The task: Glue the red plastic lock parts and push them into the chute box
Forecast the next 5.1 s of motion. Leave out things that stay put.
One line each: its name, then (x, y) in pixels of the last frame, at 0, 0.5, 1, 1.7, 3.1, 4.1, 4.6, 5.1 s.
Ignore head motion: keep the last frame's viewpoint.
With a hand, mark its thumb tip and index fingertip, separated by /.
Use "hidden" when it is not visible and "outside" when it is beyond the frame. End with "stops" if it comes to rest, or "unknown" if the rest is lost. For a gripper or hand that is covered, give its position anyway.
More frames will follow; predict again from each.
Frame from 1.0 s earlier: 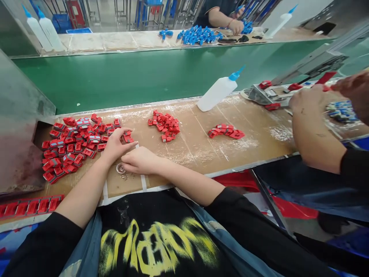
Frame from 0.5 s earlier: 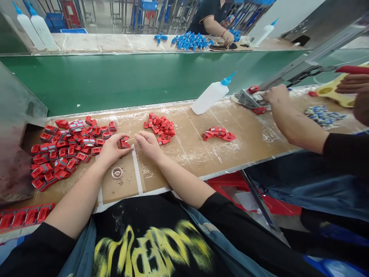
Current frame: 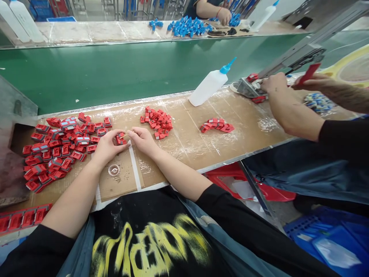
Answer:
red plastic lock part: (120, 139) (119, 139) (117, 136) (116, 135) (118, 138) (206, 134) stops
red plastic lock part: (107, 122) (107, 122) (107, 122) (107, 122) (107, 122) (110, 128) (112, 143) (113, 144)
thin glue applicator stick: (125, 135) (126, 134) hidden hidden hidden (116, 166) (115, 161) (117, 141)
left hand: (129, 145)/(125, 134) (129, 144)/(124, 133) (127, 141)/(123, 130) (125, 140)/(121, 129) (129, 140)/(125, 136) (113, 117)/(118, 124) (112, 133)/(116, 139) (111, 129)/(116, 142)
right hand: (128, 131)/(137, 139) (129, 132)/(139, 139) (120, 152)/(131, 152) (128, 120)/(124, 122) (121, 151)/(111, 130) (116, 171)/(126, 166) (116, 162)/(128, 162) (119, 138)/(130, 145)

